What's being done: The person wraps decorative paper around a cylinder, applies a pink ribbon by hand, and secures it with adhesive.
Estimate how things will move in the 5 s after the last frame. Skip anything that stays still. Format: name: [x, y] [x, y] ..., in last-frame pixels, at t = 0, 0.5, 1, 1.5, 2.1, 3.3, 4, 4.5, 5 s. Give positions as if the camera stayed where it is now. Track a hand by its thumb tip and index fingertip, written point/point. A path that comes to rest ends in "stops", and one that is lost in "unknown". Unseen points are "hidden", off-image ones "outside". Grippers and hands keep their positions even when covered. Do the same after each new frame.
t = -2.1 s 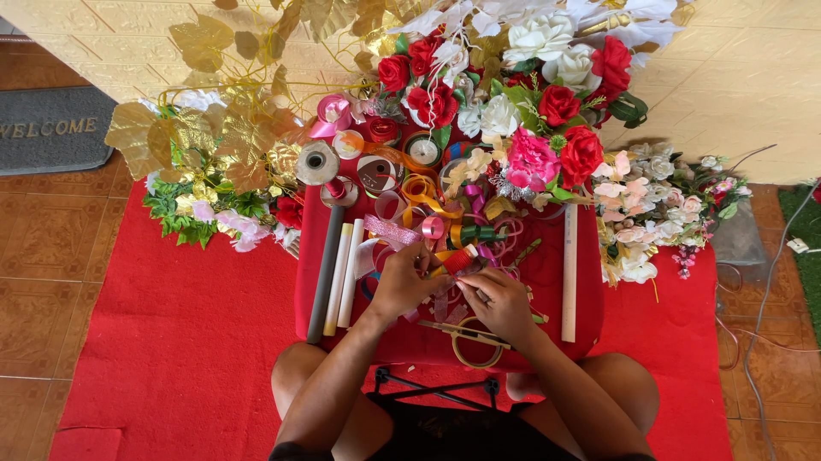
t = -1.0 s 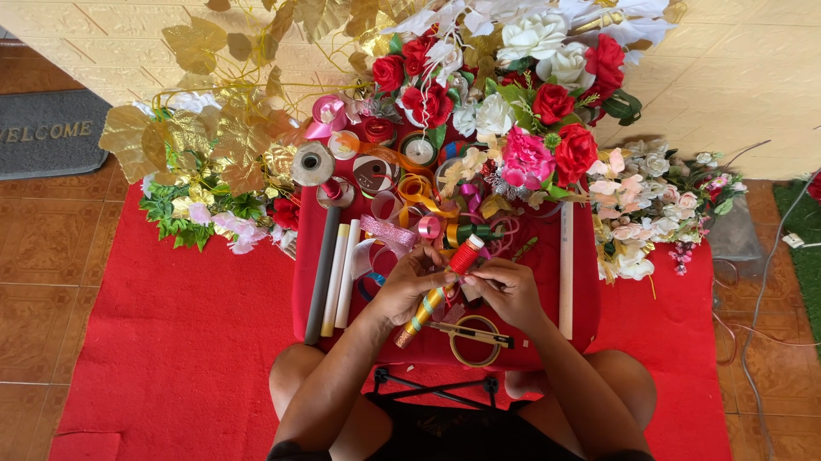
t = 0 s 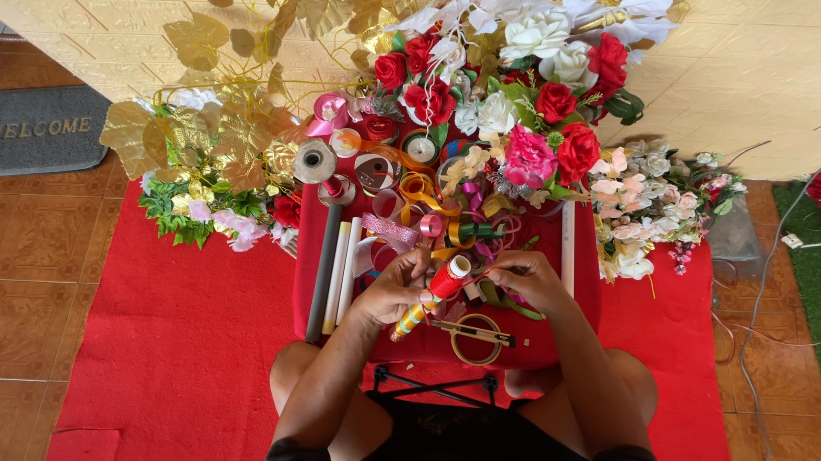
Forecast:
tube wrapped in yellow striped and red ribbon: [431, 297] [431, 295] [438, 322] [430, 306] [436, 308] [430, 281] [441, 293] [447, 321] [442, 296]
left hand: [430, 301]/[414, 280] [433, 294]/[416, 275] [454, 332]/[440, 311] [448, 311]/[442, 296] [459, 315]/[451, 299] [442, 269]/[417, 259] [450, 289]/[434, 272] [464, 332]/[444, 306] [455, 302]/[438, 286]
right hand: [490, 271]/[484, 277] [490, 266]/[483, 272] [475, 274]/[473, 275] [473, 276]/[471, 275] [478, 271]/[476, 272] [467, 277]/[467, 278] [470, 275]/[465, 272] [467, 295]/[466, 294] [463, 291]/[462, 290]

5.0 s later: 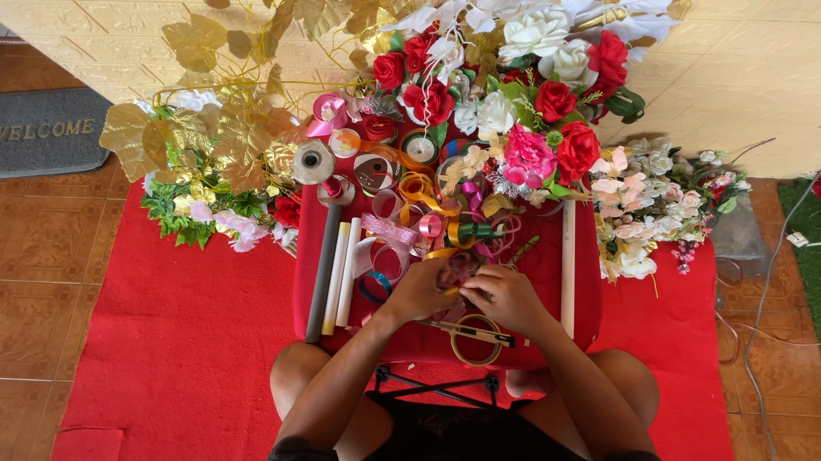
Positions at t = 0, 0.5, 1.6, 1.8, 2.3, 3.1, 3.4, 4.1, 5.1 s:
left hand: [457, 301]/[440, 285] [460, 273]/[432, 263] [466, 276]/[465, 254] [466, 270]/[467, 251] [459, 264]/[462, 247] [458, 267]/[471, 256] [456, 266]/[466, 256] [461, 262]/[468, 254] [466, 278]/[467, 263]
right hand: [465, 290]/[464, 289] [467, 275]/[464, 272] [463, 279]/[464, 279] [464, 276]/[464, 276] [472, 272]/[470, 276] stops

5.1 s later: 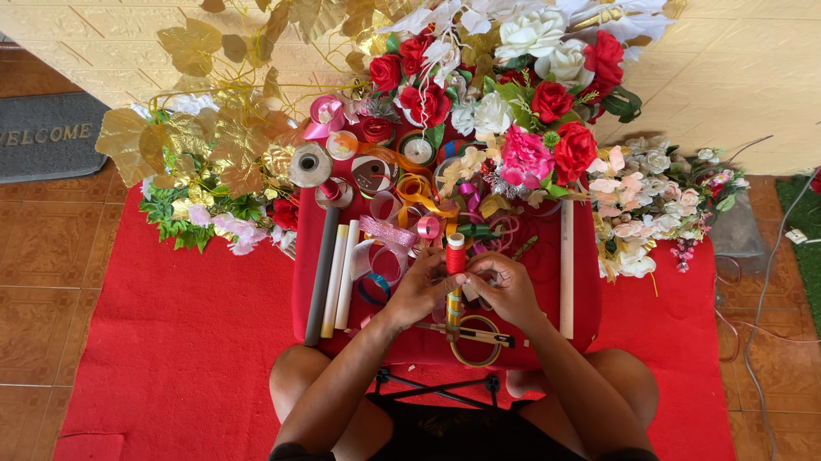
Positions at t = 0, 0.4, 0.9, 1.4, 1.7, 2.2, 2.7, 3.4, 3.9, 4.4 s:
left hand: [464, 278]/[465, 263] [466, 275]/[470, 262] [450, 268]/[459, 254] [451, 285]/[457, 258] [451, 284]/[455, 256] [455, 292]/[463, 267] [456, 293]/[468, 269] [458, 292]/[465, 266] [456, 283]/[456, 258] [462, 290]/[464, 265]
right hand: [466, 274]/[469, 275] [465, 276]/[469, 275] [472, 282]/[471, 254] [468, 288]/[469, 253] [472, 296]/[462, 267] [471, 281]/[461, 289] [473, 281]/[474, 291] [477, 276]/[467, 284] [464, 287]/[469, 282] [469, 286]/[477, 284]

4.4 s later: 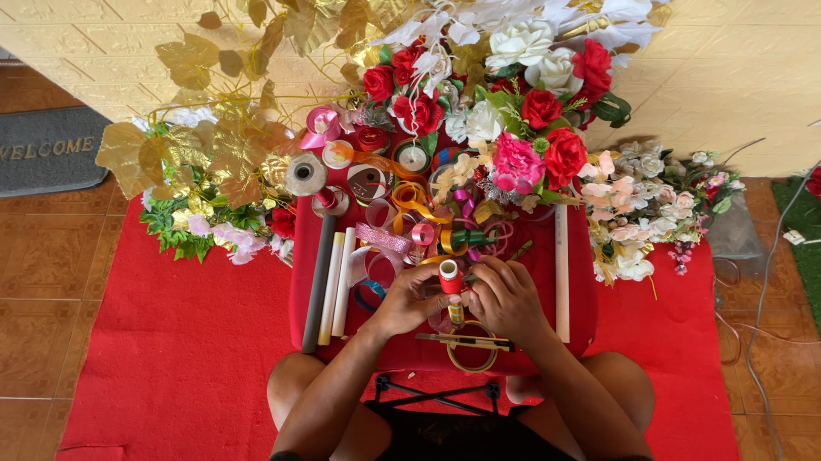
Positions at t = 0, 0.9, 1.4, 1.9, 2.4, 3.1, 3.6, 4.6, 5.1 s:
left hand: [461, 297]/[463, 273] [450, 298]/[446, 273] [454, 302]/[458, 292] stops
right hand: [468, 293]/[476, 291] [488, 281]/[485, 285] [474, 295]/[471, 291] [469, 291]/[474, 287] [467, 293]/[472, 284] [464, 292]/[459, 283] [464, 291]/[459, 283] [469, 293]/[465, 284] [470, 294]/[480, 286]

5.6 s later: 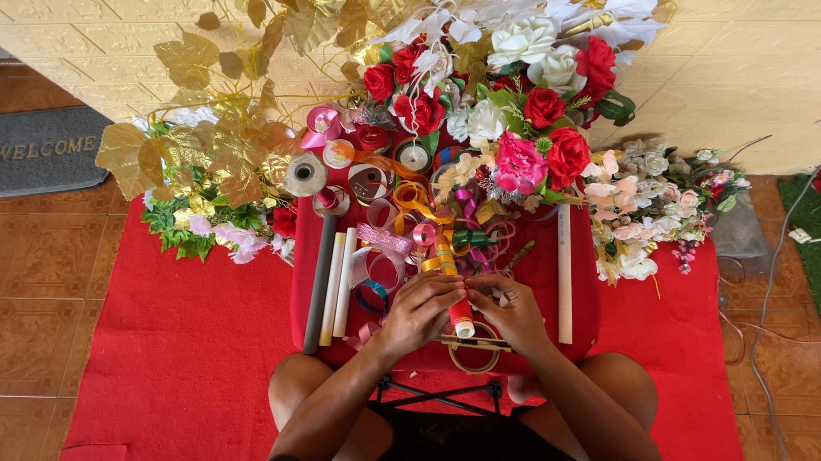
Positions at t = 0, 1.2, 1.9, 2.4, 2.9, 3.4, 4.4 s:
left hand: [454, 298]/[466, 293] [461, 305]/[473, 299] [465, 306]/[473, 294] [467, 307]/[472, 291] [467, 307]/[465, 285] [462, 301]/[472, 294] [467, 308]/[469, 292]
right hand: [467, 292]/[465, 284] [469, 296]/[467, 290] [474, 300]/[473, 307] stops

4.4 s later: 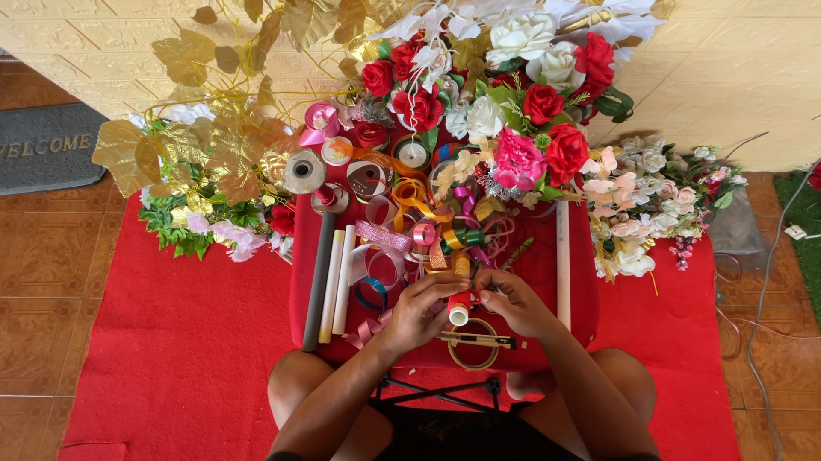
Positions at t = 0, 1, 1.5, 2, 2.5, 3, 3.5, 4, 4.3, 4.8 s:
right hand: [480, 290]/[476, 300] [482, 290]/[479, 296] [476, 281]/[468, 288] [472, 283]/[467, 290] [475, 283]/[469, 292] [470, 291]/[465, 287] [472, 291]/[470, 284] stops

